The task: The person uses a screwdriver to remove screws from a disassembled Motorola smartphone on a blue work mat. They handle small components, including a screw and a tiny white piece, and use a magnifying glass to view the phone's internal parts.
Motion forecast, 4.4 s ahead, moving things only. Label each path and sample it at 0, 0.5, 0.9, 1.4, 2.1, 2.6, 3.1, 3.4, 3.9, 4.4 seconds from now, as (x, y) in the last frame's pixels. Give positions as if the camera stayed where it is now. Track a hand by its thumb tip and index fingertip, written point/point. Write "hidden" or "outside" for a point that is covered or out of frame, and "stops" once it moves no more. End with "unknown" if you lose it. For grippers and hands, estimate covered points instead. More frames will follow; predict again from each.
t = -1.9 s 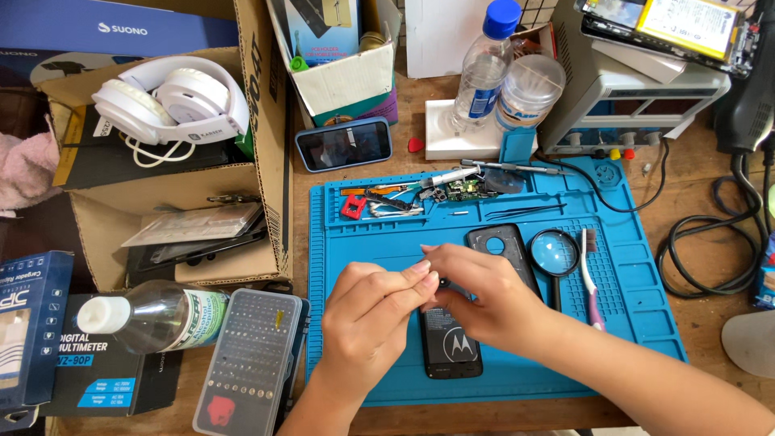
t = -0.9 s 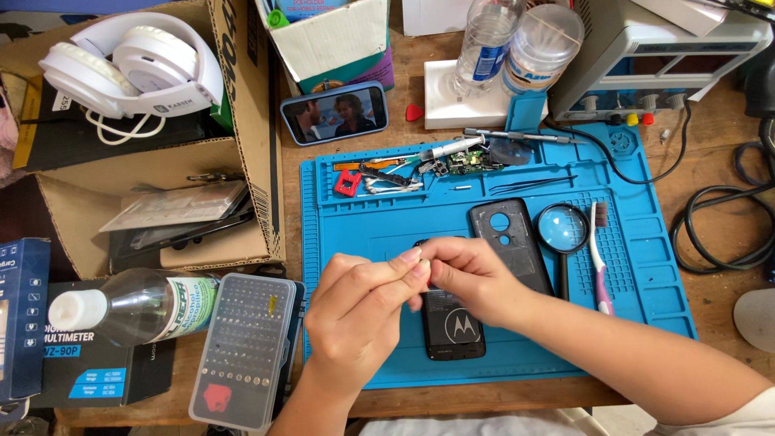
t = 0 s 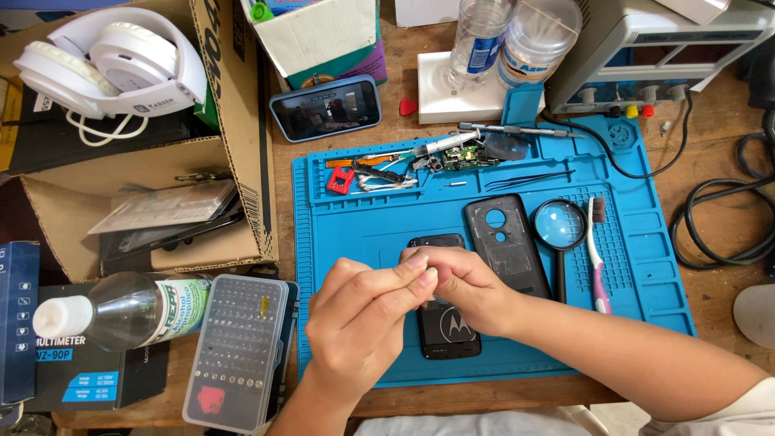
red and black screwdriver: hidden hidden hidden hidden hidden (435, 261) (419, 263) (410, 264) (411, 260) (473, 190)
left hand: (423, 283)/(431, 274) (416, 279)/(418, 273) (413, 279)/(421, 273) (416, 276)/(421, 273) (410, 273)/(413, 268) (424, 268)/(426, 262) (420, 266)/(425, 263) (396, 258)/(404, 255) (397, 261)/(399, 245) (413, 268)/(417, 277)
right hand: (440, 272)/(412, 295) (420, 279)/(397, 268) (415, 289)/(406, 273) (425, 275)/(414, 270) (418, 284)/(403, 244) (417, 267)/(424, 269) (424, 264)/(409, 291) (402, 294)/(410, 258) (422, 260)/(407, 245) (470, 210)/(479, 148)

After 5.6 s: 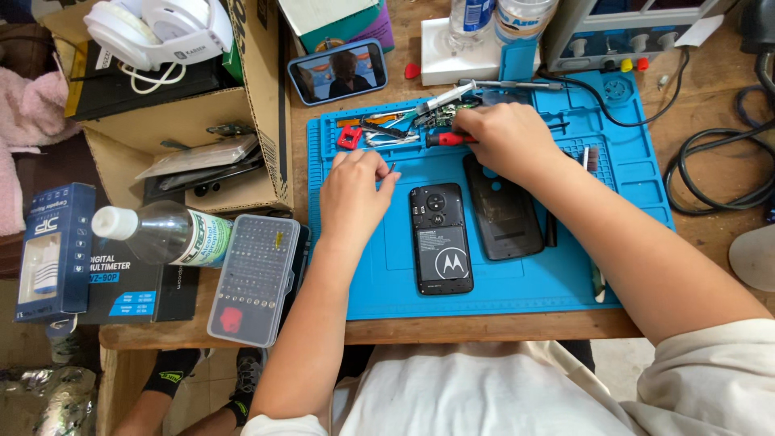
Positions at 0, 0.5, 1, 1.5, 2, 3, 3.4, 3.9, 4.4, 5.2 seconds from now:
red and black screwdriver: (448, 139) (450, 141) (460, 133) (514, 92) (510, 79) (503, 87) (503, 84) (435, 166) (430, 171) (409, 166)
left hand: (392, 179)/(383, 182) (423, 138)/(426, 135) (431, 122)/(432, 126) (447, 122)/(448, 118) (425, 120)/(420, 113) (432, 124)/(426, 118) (443, 123)/(442, 112) (341, 97)/(388, 97) (341, 98)/(379, 99) (424, 161)/(411, 143)
right hand: (478, 140)/(462, 125) (478, 145)/(467, 125) (474, 146)/(469, 120) (510, 62)/(495, 82) (531, 62)/(530, 50) (510, 76)/(515, 72) (524, 66)/(521, 49) (425, 197)/(423, 150) (421, 208)/(416, 160) (415, 192)/(408, 173)

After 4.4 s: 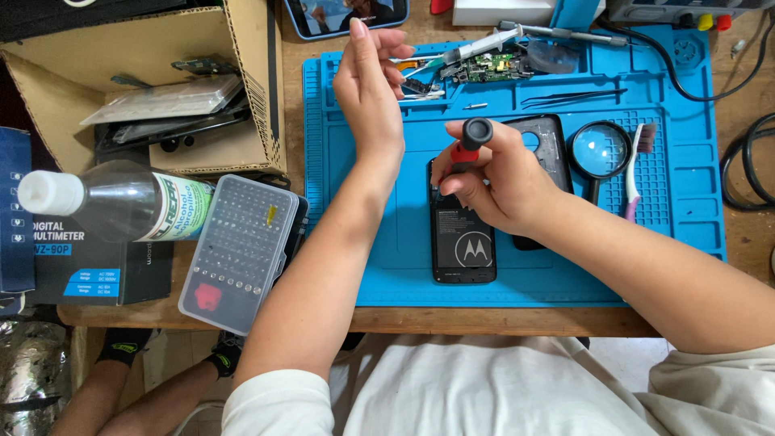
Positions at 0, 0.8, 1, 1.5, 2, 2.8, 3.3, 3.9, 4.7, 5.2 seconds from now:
red and black screwdriver: (467, 145) (451, 142) (443, 140) (448, 131) (444, 131) (455, 135) (454, 138) (459, 148) (436, 142) (444, 166)
left hand: (356, 34)/(404, 39) (478, 138)/(468, 114) (464, 134)/(462, 118) (474, 142)/(468, 136) (469, 137)/(466, 126) (476, 133)/(479, 134) (477, 141)/(479, 132) (477, 152)/(483, 146) (470, 153)/(460, 149) (470, 165)/(464, 163)
right hand: (450, 189)/(452, 130) (453, 175)/(440, 146) (452, 151)/(436, 141) (457, 156)/(417, 151) (452, 170)/(438, 149) (457, 163)/(436, 179) (449, 183)/(442, 156) (460, 181)/(461, 186) (529, 144)/(559, 142) (586, 191)/(613, 204)

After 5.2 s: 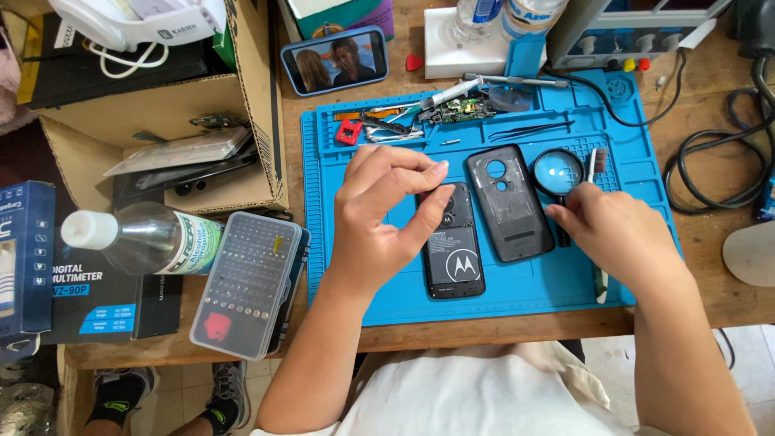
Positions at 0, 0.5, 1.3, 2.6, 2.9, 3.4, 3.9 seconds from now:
black magnifying glass: (558, 179) (543, 195) (443, 246) (443, 247) (443, 242) (440, 244) (443, 236)
left hand: (448, 186)/(443, 185) (418, 200)/(435, 153) (427, 202)/(436, 153) (421, 192)/(429, 145) (428, 198)/(431, 148) (424, 196)/(434, 152) (432, 207)/(436, 156)
right hand: (553, 210)/(579, 219) (574, 228)/(577, 214) (483, 257)/(476, 249) (483, 258)/(477, 249) (482, 258)/(478, 248) (482, 258)/(476, 251) (485, 252)/(478, 245)

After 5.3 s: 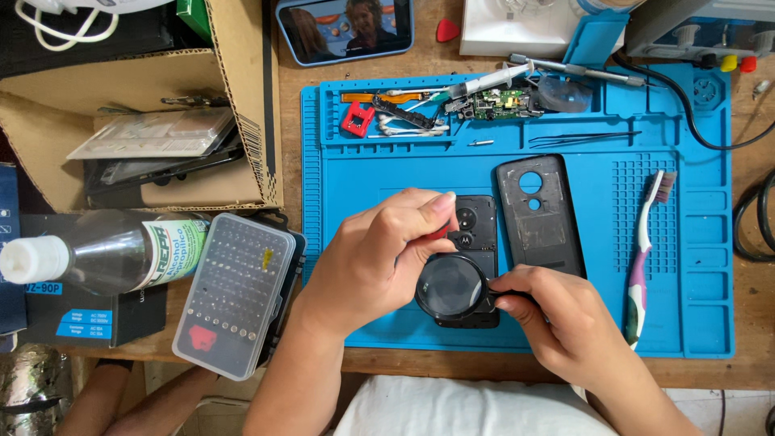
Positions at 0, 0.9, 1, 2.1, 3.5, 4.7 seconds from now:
red and black screwdriver: (441, 226) (424, 214) (426, 215) (444, 260) hidden hidden
black magnifying glass: (457, 287) (455, 288) (462, 288) (621, 216) stops
left hand: (453, 243)/(446, 206) (440, 227)/(431, 191) (448, 227)/(431, 193) (452, 224)/(462, 214) (471, 267)/(484, 250) (470, 283)/(469, 279)
right hand: (504, 301)/(497, 288) (505, 300)/(497, 290) (511, 300)/(504, 290) (483, 282)/(503, 225) (456, 233)/(453, 243) (448, 289)/(446, 262)

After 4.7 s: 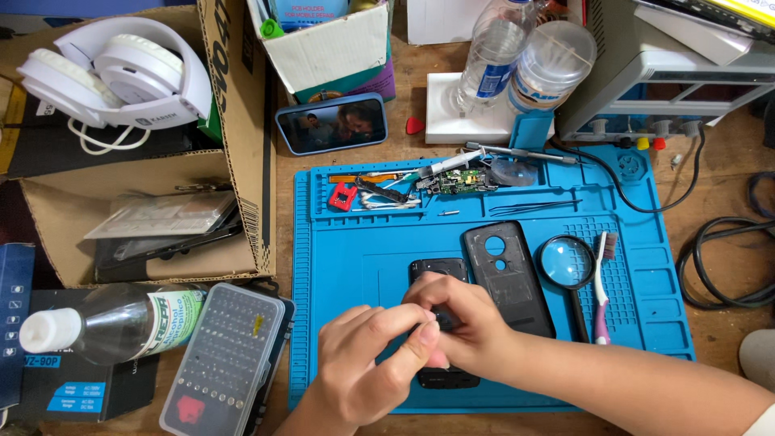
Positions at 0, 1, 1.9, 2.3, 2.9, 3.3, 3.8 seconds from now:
left hand: (439, 334)/(434, 329) (436, 333)/(438, 331) (433, 332)/(435, 327) (421, 315)/(433, 306) (414, 303)/(429, 294) (415, 304)/(424, 298) (412, 307)/(424, 301)
right hand: (420, 341)/(420, 317) (435, 309)/(404, 328) (425, 348)/(424, 324) (426, 307)/(418, 322) (428, 305)/(412, 288) (404, 313)/(410, 293) (423, 309)/(422, 290)

